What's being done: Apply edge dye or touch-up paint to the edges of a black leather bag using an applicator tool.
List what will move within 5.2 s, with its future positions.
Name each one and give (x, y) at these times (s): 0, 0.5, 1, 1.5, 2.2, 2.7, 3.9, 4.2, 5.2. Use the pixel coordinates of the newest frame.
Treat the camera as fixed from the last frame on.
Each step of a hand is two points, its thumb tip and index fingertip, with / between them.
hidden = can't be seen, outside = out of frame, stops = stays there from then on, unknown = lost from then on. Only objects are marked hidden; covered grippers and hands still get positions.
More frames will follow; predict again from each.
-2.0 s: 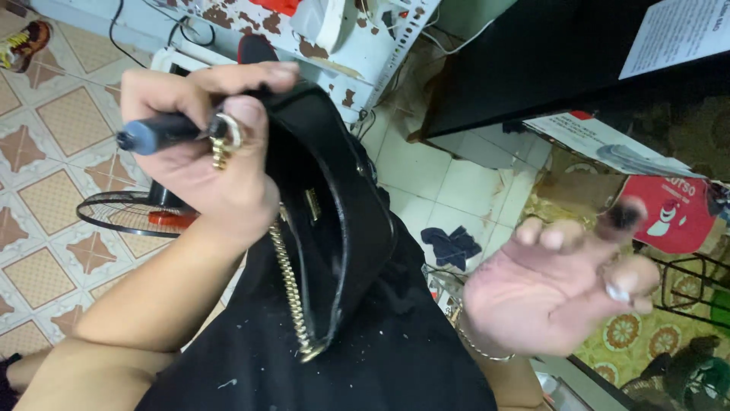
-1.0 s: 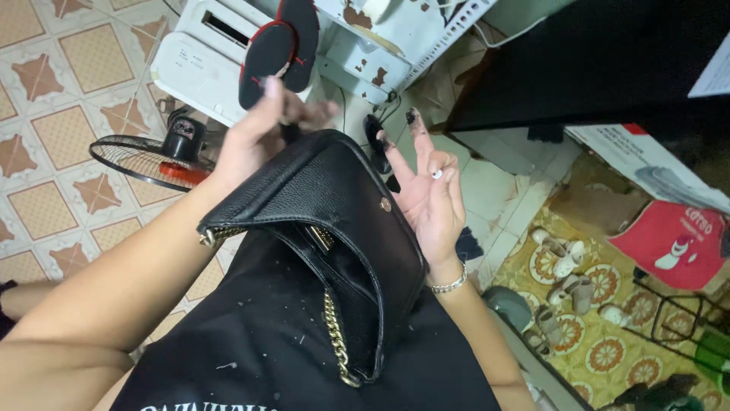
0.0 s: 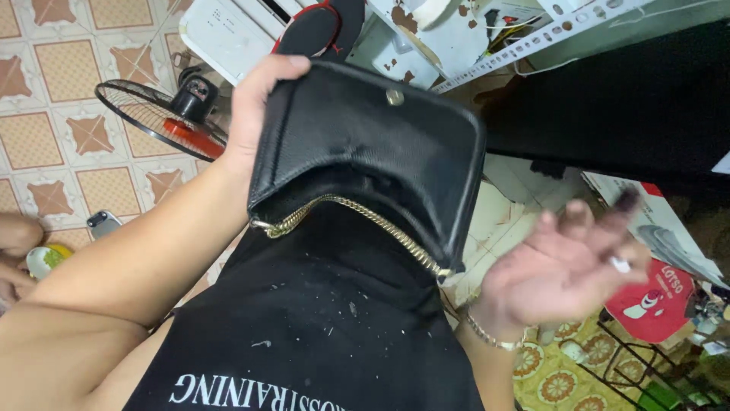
black leather bag with gold chain: (371, 154) (379, 108) (376, 118) (376, 120) (388, 133) (398, 133) (380, 125) (379, 127) (372, 121)
small white applicator: (620, 265) (377, 284) (390, 272) (363, 257) (387, 271) (374, 267) (395, 231) (426, 280) (412, 268)
left hand: (301, 62)/(347, 73) (251, 60)/(320, 56) (247, 65)/(315, 58) (251, 67)/(326, 61) (272, 76)/(328, 77) (281, 73)/(334, 76) (257, 68)/(315, 62) (259, 70)/(323, 62) (249, 59)/(299, 59)
right hand: (637, 270)/(592, 253) (385, 266)/(396, 281) (397, 273)/(396, 264) (375, 253)/(376, 241) (390, 264)/(394, 263) (390, 260)/(395, 260) (394, 228)/(404, 237) (397, 251)/(416, 261) (422, 265)/(424, 256)

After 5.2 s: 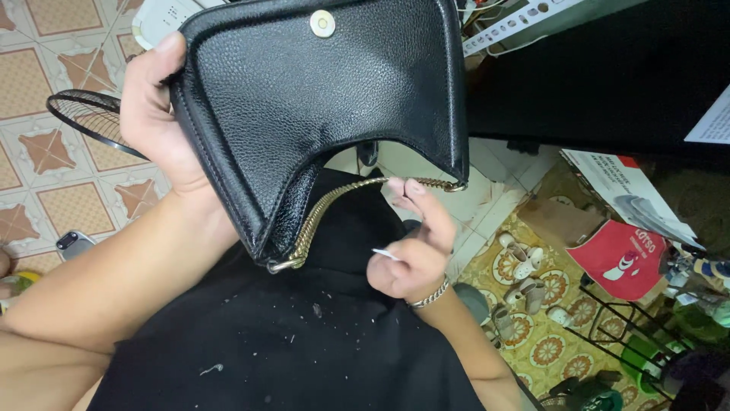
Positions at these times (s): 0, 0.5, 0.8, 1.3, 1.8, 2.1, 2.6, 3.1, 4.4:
black leather bag with gold chain: (323, 100) (328, 110) (324, 109) (327, 108) (334, 111) (344, 127) (377, 132) (398, 166) (371, 148)
slim black dye tube: hidden hidden hidden (159, 52) (160, 49) (158, 40) (221, 65) (296, 93) (288, 89)
small white applicator: (386, 253) (357, 230) (368, 219) (355, 247) (440, 275) (532, 273) (580, 207) (640, 151) (615, 282)
left hand: (164, 40)/(225, 35) (171, 48)/(226, 42) (168, 46)/(224, 36) (174, 45)/(232, 34) (182, 57)/(263, 11) (189, 62)/(226, 59) (233, 55)/(302, 50) (310, 99)/(342, 112) (282, 116)/(332, 117)
right hand: (395, 250)/(397, 238) (367, 224)/(368, 207) (377, 222)/(378, 199) (376, 241)/(369, 225) (437, 262)/(441, 242) (543, 273)/(524, 240) (600, 208)/(557, 205) (670, 162)/(615, 148) (643, 278)/(602, 275)

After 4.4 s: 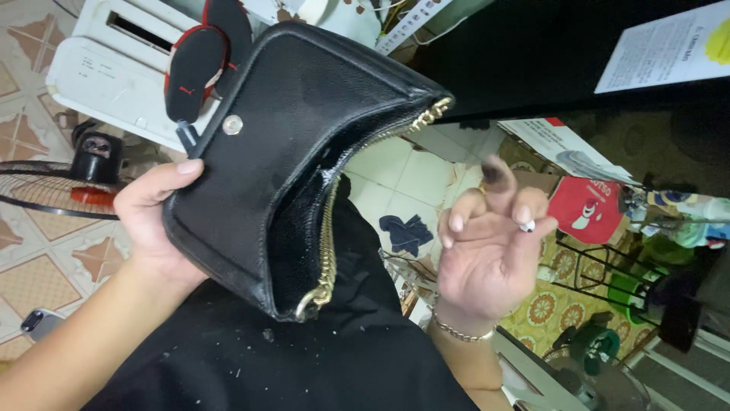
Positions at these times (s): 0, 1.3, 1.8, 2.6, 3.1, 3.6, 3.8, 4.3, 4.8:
black leather bag with gold chain: (291, 169) (305, 173) (303, 174) (315, 200) (307, 195) (300, 197) (296, 192) (299, 195) (303, 196)
slim black dye tube: (188, 138) (197, 139) (196, 135) (189, 148) (189, 150) (182, 158) (175, 152) (179, 159) (181, 149)
left hand: (190, 165)/(245, 150) (209, 176)/(257, 131) (207, 177)/(256, 129) (214, 207)/(195, 189) (216, 204)/(213, 179) (202, 208)/(223, 177) (199, 207)/(205, 187) (205, 212)/(200, 188) (204, 207)/(197, 189)
right hand: (548, 215)/(514, 224) (413, 203)/(398, 160) (417, 213)/(402, 164) (406, 210)/(395, 184) (394, 217)/(389, 192) (394, 209)/(389, 186) (383, 216)/(372, 190) (387, 210)/(382, 186) (381, 214)/(374, 196)

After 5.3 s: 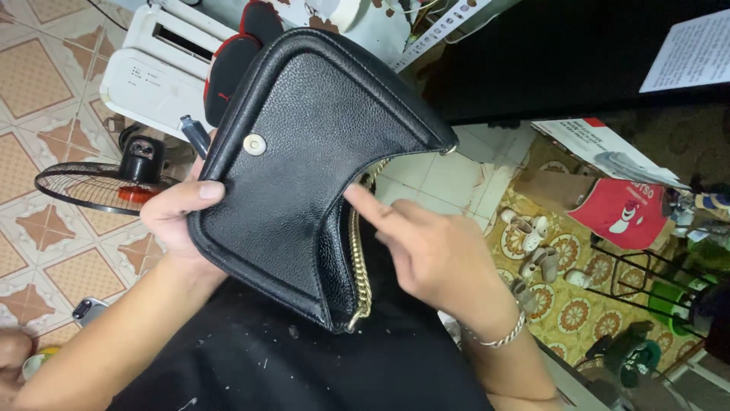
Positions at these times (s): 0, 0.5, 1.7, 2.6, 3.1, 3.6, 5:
black leather bag with gold chain: (306, 171) (314, 180) (316, 187) (310, 189) (306, 178) (252, 143) outside
slim black dye tube: (197, 138) (203, 138) (193, 136) (187, 139) (185, 145) (127, 179) hidden
left hand: (209, 189)/(254, 126) (211, 197)/(252, 144) (222, 202)/(208, 181) (218, 207)/(209, 176) (237, 201)/(205, 180) (229, 189)/(172, 187) outside
right hand: (392, 229)/(357, 181) (395, 241)/(344, 214) (393, 262)/(335, 270) (392, 268)/(336, 285) (428, 229)/(391, 216) (356, 258)/(326, 226) (449, 155)/(470, 89)

